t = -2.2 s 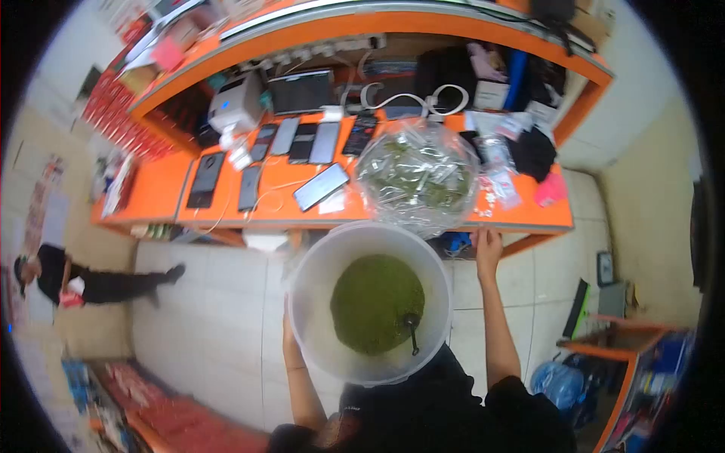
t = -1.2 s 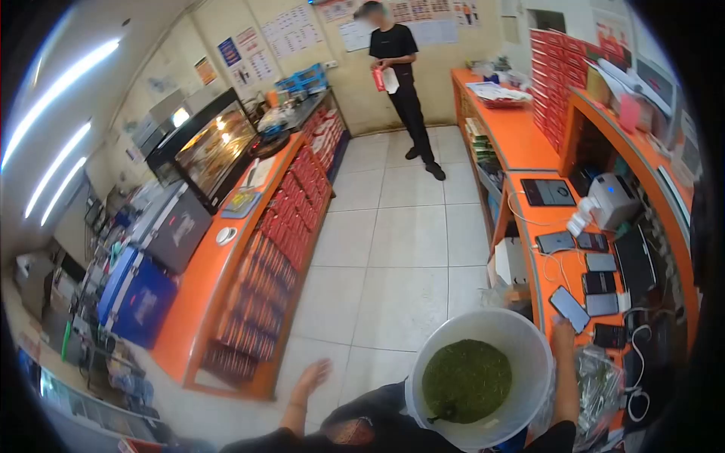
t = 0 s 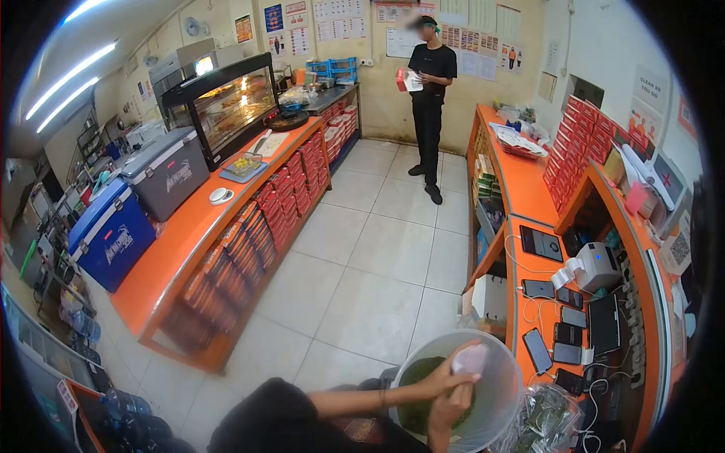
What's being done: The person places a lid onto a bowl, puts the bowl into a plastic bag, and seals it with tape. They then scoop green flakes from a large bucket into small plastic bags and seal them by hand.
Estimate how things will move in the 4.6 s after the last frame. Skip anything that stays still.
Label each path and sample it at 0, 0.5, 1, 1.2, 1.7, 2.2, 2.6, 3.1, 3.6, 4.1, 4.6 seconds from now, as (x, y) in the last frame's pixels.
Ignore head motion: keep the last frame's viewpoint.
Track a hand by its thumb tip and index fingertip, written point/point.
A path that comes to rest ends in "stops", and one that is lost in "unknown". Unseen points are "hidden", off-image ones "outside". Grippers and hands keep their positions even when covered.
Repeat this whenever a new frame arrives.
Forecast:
stack of small clear zip bags: (469, 360) (425, 380) (483, 375) (493, 376) (484, 381) (481, 367) (472, 369) (462, 356) (442, 374) (455, 370) (459, 373)
small clear zip bag: hidden hidden hidden hidden hidden (466, 391) (461, 391) (473, 425) (454, 387) (454, 389) (469, 385)
left hand: (476, 370)/(478, 339) (429, 373)/(434, 370) (484, 365)/(489, 371) (490, 367)/(490, 369) (484, 386)/(489, 382) (483, 383)/(489, 374) (478, 382)/(479, 372) (469, 369)/(469, 369) (441, 390)/(440, 388) (452, 380)/(452, 375) (457, 387)/(463, 382)
right hand: (450, 378)/(460, 368) (440, 381)/(462, 369) (488, 382)/(488, 378) (499, 388)/(499, 388) (474, 393)/(487, 396) (466, 401)/(464, 399) (460, 396)/(460, 394) (466, 423)/(465, 422) (445, 390)/(442, 392) (442, 393)/(441, 398) (454, 394)/(471, 396)

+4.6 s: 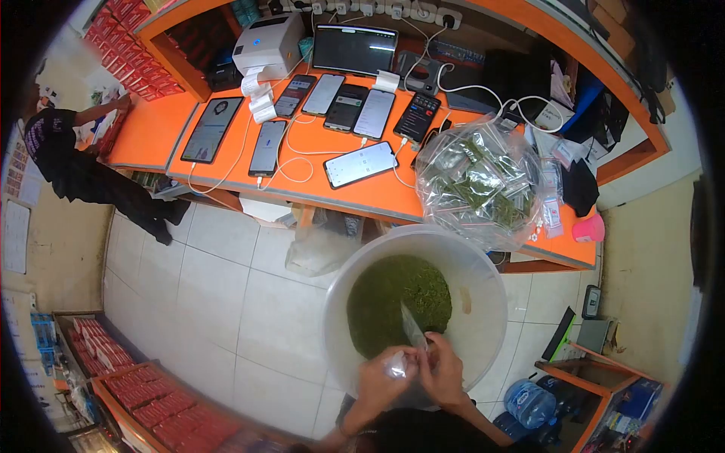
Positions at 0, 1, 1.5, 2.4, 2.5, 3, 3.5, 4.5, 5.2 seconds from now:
stack of small clear zip bags: (398, 366) (406, 393) (402, 398) (364, 383) (364, 382) (357, 375) (340, 363) (376, 344) (350, 349)
black long-handled spoon: hidden hidden hidden (418, 379) (410, 385) (390, 412) (459, 366) outside (420, 424)
small clear zip bag: (413, 330) (424, 376) (410, 375) (379, 371) (379, 371) (367, 362) (354, 347) (391, 335) (363, 337)
left hand: (416, 356)/(409, 345) (428, 385)/(424, 361) (423, 395)/(420, 368) (400, 385)/(368, 351) (401, 386)/(368, 352) (387, 373)/(343, 339) (372, 356)/(328, 327) (403, 343)/(375, 315) (382, 340)/(339, 319)
right hand: (423, 351)/(431, 329) (433, 373)/(447, 350) (425, 384)/(432, 364) (419, 358)/(420, 354) (411, 360)/(414, 357) (391, 359)/(392, 363) (513, 313)/(498, 311) (460, 407)/(460, 403) (475, 326)/(459, 325)

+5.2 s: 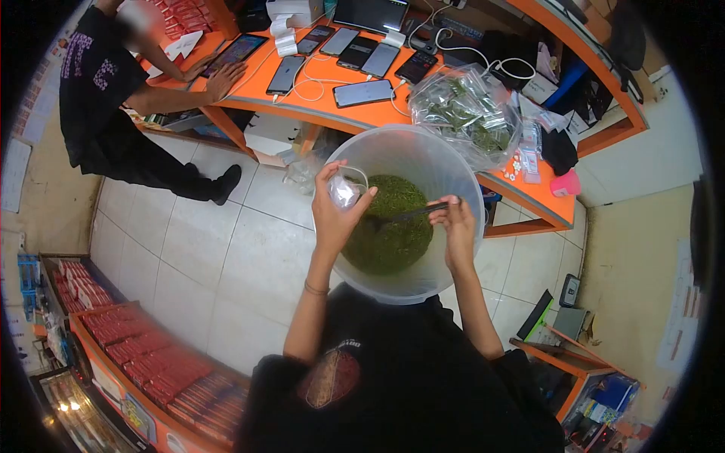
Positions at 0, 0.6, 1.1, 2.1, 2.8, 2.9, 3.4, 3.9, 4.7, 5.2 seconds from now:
stack of small clear zip bags: (343, 193) (366, 196) (380, 210) (377, 221) (358, 221) (348, 214) (376, 223) (369, 218) (400, 247) (387, 248)
black long-handled spoon: (408, 215) (495, 213) (462, 230) (462, 230) (462, 230) (462, 230) hidden hidden hidden hidden
small clear zip bag: (356, 181) (379, 186) (396, 201) (403, 215) (403, 243) (427, 179) hidden hidden hidden hidden
small clear zip bag: hidden hidden hidden hidden hidden hidden hidden (398, 222) (416, 240) (415, 233)
left hand: (372, 187)/(338, 160) (390, 196)/(362, 164) (400, 212)/(384, 176) (400, 212)/(397, 209) (377, 215)/(370, 198) (372, 209)/(356, 187) (386, 208)/(385, 192) (385, 217)/(379, 212) (410, 245)/(406, 225) (403, 244)/(399, 234)
right hand: (453, 195)/(440, 198) (470, 227)/(467, 218) (413, 188)/(414, 186) (407, 219)/(409, 217) (400, 239)/(398, 235) (431, 195)/(424, 197) (395, 223)/(392, 222) (412, 218)/(410, 216) (411, 231)/(417, 239) (408, 234)/(409, 239)

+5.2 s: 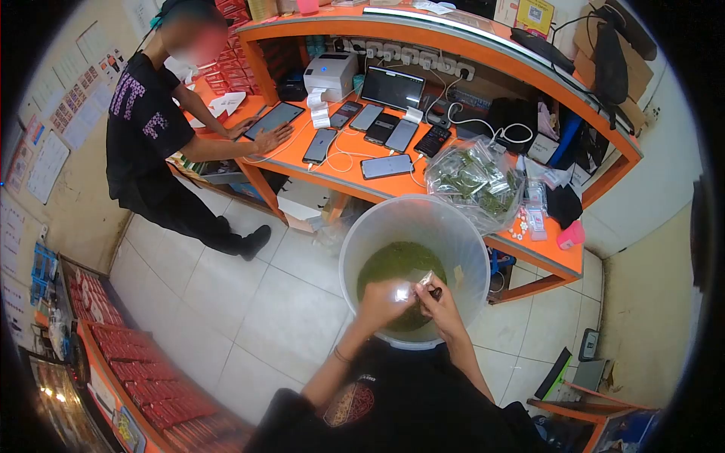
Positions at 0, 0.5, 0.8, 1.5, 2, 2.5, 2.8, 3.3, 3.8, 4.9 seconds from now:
stack of small clear zip bags: (401, 294) (398, 292) (393, 282) (398, 287) (411, 294) (417, 299) (419, 299) (416, 295) (363, 266) (398, 254)
black long-handled spoon: hidden hidden hidden hidden hidden hidden hidden hidden (412, 246) (479, 225)
small clear zip bag: (425, 282) (418, 277) (409, 282) (413, 268) (417, 279) (429, 283) (432, 285) (428, 284) (386, 253) (408, 244)
left hand: (414, 291)/(411, 283) (409, 291)/(401, 288) (400, 284)/(389, 279) (408, 285)/(402, 273) (405, 299)/(411, 280) (432, 307)/(426, 266) (433, 303)/(428, 263) (425, 295)/(426, 265) (388, 262)/(367, 238) (410, 264)/(389, 217)
right hand: (419, 283)/(420, 287) (415, 285)/(413, 288) (407, 298)/(410, 297) (412, 284)/(418, 281) (420, 281)/(422, 274) (424, 277)/(427, 273) (423, 289)/(429, 273) (424, 291)/(431, 272) (415, 241)/(414, 253) (473, 266)/(462, 261)

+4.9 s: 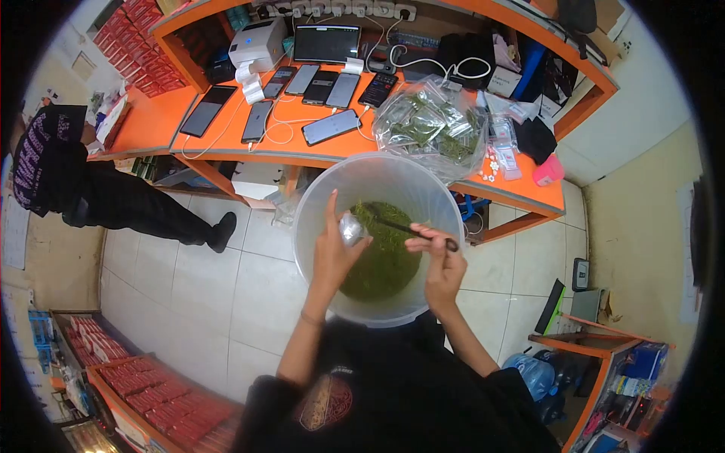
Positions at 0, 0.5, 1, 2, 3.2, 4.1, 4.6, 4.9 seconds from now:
stack of small clear zip bags: (351, 229) (356, 228) (349, 232) (335, 240) (344, 252) (339, 250) (378, 148) (382, 189)
small clear zip bag: (360, 215) (365, 217) (367, 221) (372, 230) (372, 246) (364, 251) (395, 154) hidden
right hand: (437, 235)/(423, 229) (439, 244)/(425, 237) (443, 247)/(430, 238) (374, 210)/(371, 219) (384, 239)/(387, 242) (377, 255)/(381, 257) (390, 254)/(391, 254) (393, 247)/(394, 244)

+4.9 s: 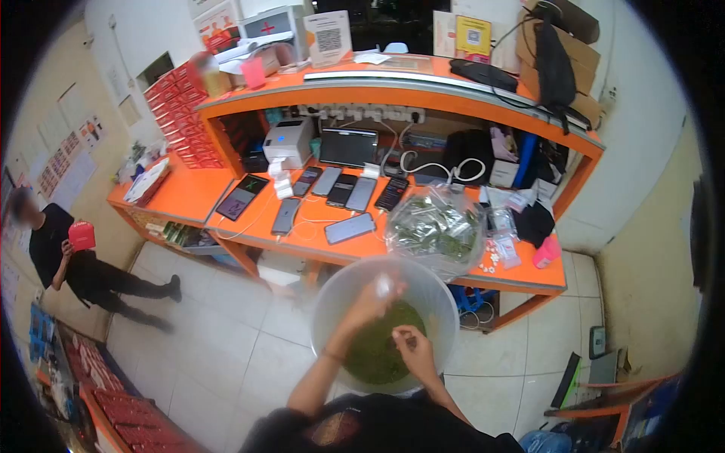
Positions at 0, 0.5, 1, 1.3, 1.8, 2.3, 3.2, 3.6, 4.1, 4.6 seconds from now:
stack of small clear zip bags: (384, 287) (360, 338) (336, 337) (371, 350) (349, 311) (378, 232) (364, 217) (368, 320) (359, 342) (356, 344)
small clear zip bag: hidden hidden (392, 325) (379, 332) (366, 309) hidden hidden (387, 331) (387, 328) (377, 335)
left hand: (401, 287)/(399, 274) (368, 335)/(370, 326) (350, 329)/(346, 324) (381, 355)/(376, 341) (360, 308)/(357, 307) (394, 229)/(373, 236) (380, 213)/(372, 219) (381, 316)/(377, 314) (372, 337)/(371, 339) (367, 340)/(364, 338)
right hand: (392, 333)/(394, 331) (377, 337)/(377, 338) (409, 325)/(409, 329) (379, 343)/(384, 345) (391, 359)/(397, 362) (409, 332)/(408, 327) (432, 304)/(426, 296) (388, 332)/(387, 332) (394, 321)/(395, 326) (379, 334)/(381, 332)

